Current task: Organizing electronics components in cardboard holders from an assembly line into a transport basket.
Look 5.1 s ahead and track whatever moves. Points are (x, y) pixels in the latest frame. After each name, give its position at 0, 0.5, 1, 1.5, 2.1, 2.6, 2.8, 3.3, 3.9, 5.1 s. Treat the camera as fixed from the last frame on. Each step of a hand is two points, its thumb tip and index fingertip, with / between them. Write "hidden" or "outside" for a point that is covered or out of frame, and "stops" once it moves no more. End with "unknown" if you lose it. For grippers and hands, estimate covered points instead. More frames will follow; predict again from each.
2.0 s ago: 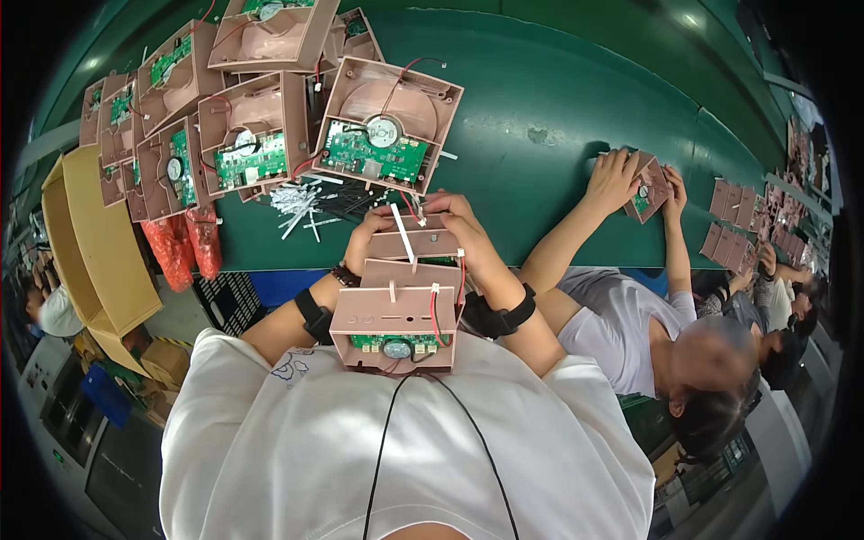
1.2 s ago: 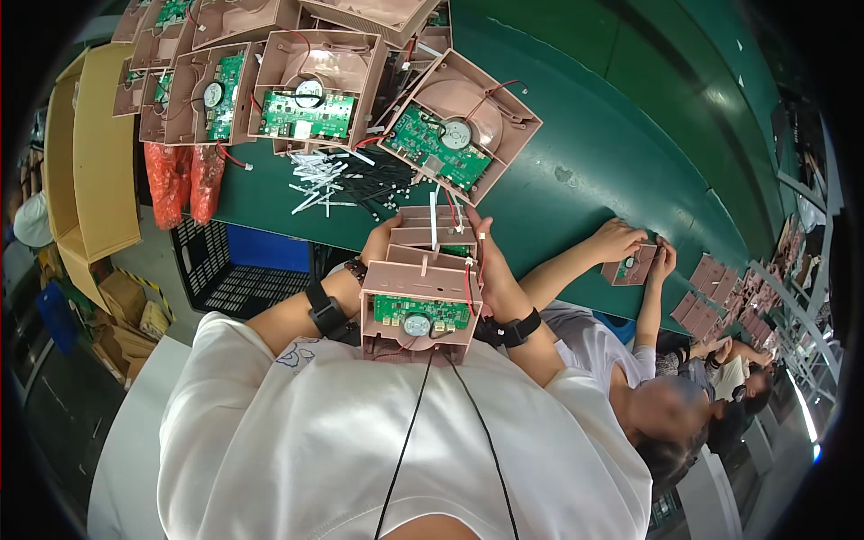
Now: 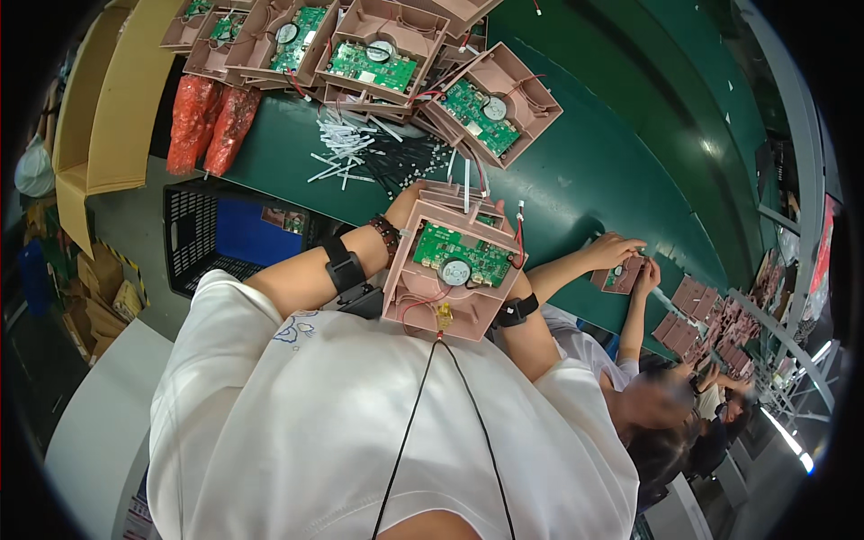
stack of pink housings with circuit boards: (452, 261) (411, 317) (274, 385) (233, 366) (214, 343) (202, 300) (211, 275) (238, 233) (251, 212) (247, 202)
left hand: (428, 184)/(449, 195) (395, 223)/(418, 230) (285, 296)/(304, 291) (252, 314)/(271, 301) (232, 295)/(252, 284) (223, 262)/(238, 258) (231, 247)/(242, 243) (251, 211)/(261, 212) (261, 193)/(269, 199) (266, 212)/(272, 206)

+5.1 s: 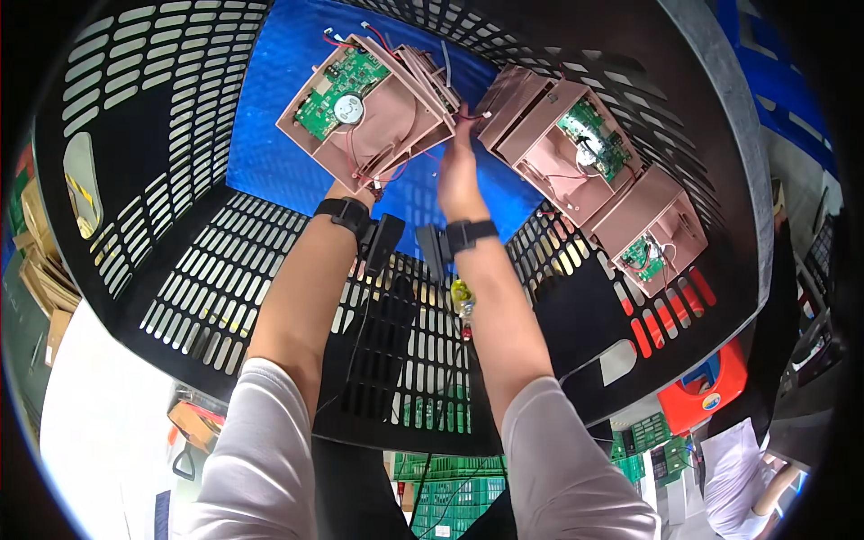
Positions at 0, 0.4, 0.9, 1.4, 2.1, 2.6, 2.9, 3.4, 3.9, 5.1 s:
stack of pink housings with circuit boards: (367, 111) (389, 92) hidden hidden (437, 88) (437, 88) (437, 88) (437, 93) (458, 90) (453, 87)
left hand: (353, 140)/(372, 131) (342, 115)/(371, 94) unknown
right hand: (460, 122)/(454, 117) (453, 202)/(435, 191) (451, 211)/(432, 203) (434, 216)/(419, 215) (437, 424)/(444, 415) outside (675, 410)/(699, 394) (699, 248)/(741, 210) stops

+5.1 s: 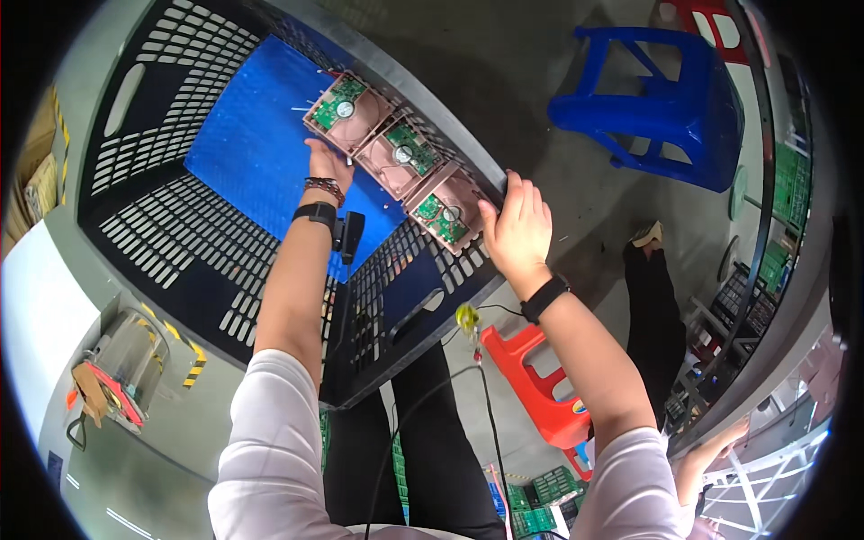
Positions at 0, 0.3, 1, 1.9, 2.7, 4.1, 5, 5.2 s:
stack of pink housings with circuit boards: hidden hidden hidden (799, 309) (791, 320) (676, 520) outside (277, 522)
left hand: (307, 135)/(334, 135) (341, 274)/(348, 277) outside (797, 331)/(779, 318) (797, 298)/(798, 293) outside/(642, 538) outside/(323, 523) (203, 490)/(206, 466)
right hand: (486, 202)/(515, 173) (505, 218)/(536, 183) outside (804, 323)/(800, 311) (810, 322)/(801, 306) (705, 508)/(697, 490) outside (249, 486)/(211, 442)

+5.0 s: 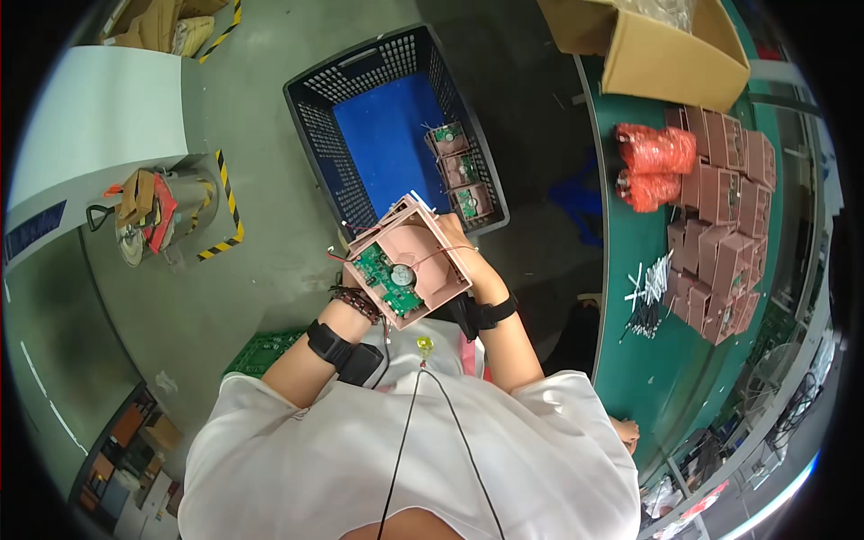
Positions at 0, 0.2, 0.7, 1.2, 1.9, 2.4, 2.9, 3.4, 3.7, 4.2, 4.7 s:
stack of pink housings with circuit boards: (408, 263) (387, 204) (394, 129) (399, 121) (425, 109) (437, 123) (428, 126) (430, 125) stops
left hand: (401, 253)/(402, 238) (374, 191)/(388, 184) (380, 128)/(388, 128) (386, 115)/(397, 119) (411, 98)/(422, 107) (417, 100)/(423, 110) (415, 96)/(423, 104) (417, 112)/(422, 118) (420, 109)/(422, 116) (397, 125)/(398, 130) (345, 250)/(348, 255)
right hand: (434, 229)/(417, 221) (421, 184)/(408, 175) (413, 138)/(410, 136) (420, 127)/(413, 127) (455, 196)/(462, 189) (495, 220)/(519, 213) (492, 221)/(516, 212) (494, 225)/(516, 213) (494, 227)/(516, 214) (494, 227)/(516, 213) (424, 268)/(427, 268)

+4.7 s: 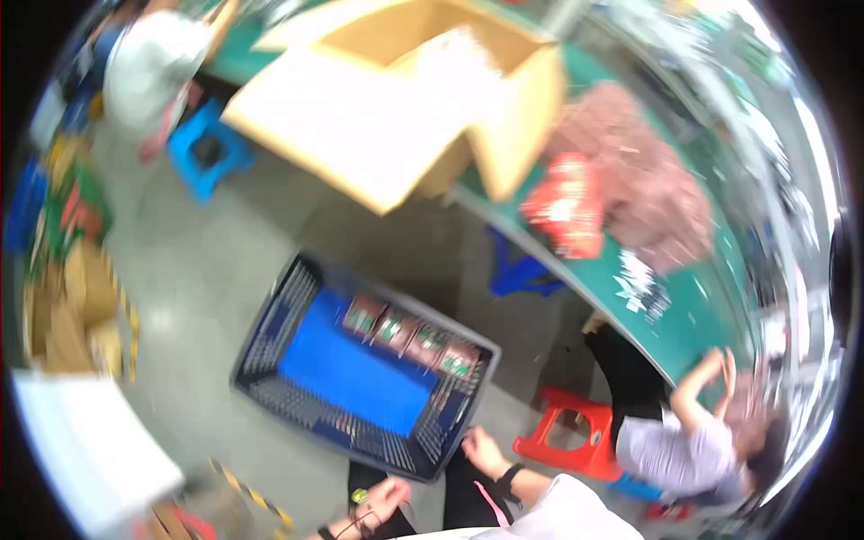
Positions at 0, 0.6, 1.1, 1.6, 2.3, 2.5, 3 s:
left hand: (405, 489)/(410, 489) (605, 498)/(605, 493) (646, 475)/(643, 471) (633, 339)/(631, 336) (653, 291)/(649, 294) (671, 300)/(668, 304) (697, 199)/(697, 183)
right hand: (468, 441)/(469, 437) (557, 492)/(552, 486) (589, 491)/(587, 485) (643, 340)/(648, 330) (663, 255)/(665, 252) (652, 248)/(652, 248) (649, 247)/(650, 247)

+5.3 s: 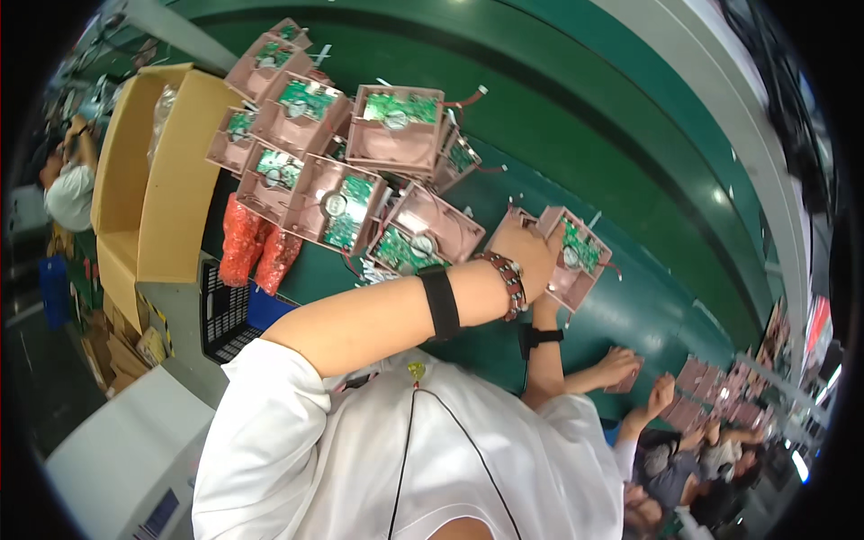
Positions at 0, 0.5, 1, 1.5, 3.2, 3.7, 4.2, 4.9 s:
stack of pink housings with circuit boards: (556, 256) (547, 338) (531, 342) (521, 346) (532, 345) (506, 385) (357, 461) (312, 480)
left hand: (534, 262)/(553, 224) (525, 335)/(557, 312) (496, 278)/(498, 281) (517, 281)/(528, 307) (520, 274)/(538, 304) (488, 311)/(509, 317) (329, 400)/(357, 394) (282, 444)/(304, 435)
right hand: (575, 247)/(559, 227) (549, 329)/(546, 307) (579, 346)/(558, 323) (564, 338)/(545, 314) (568, 329)/(546, 310) unknown

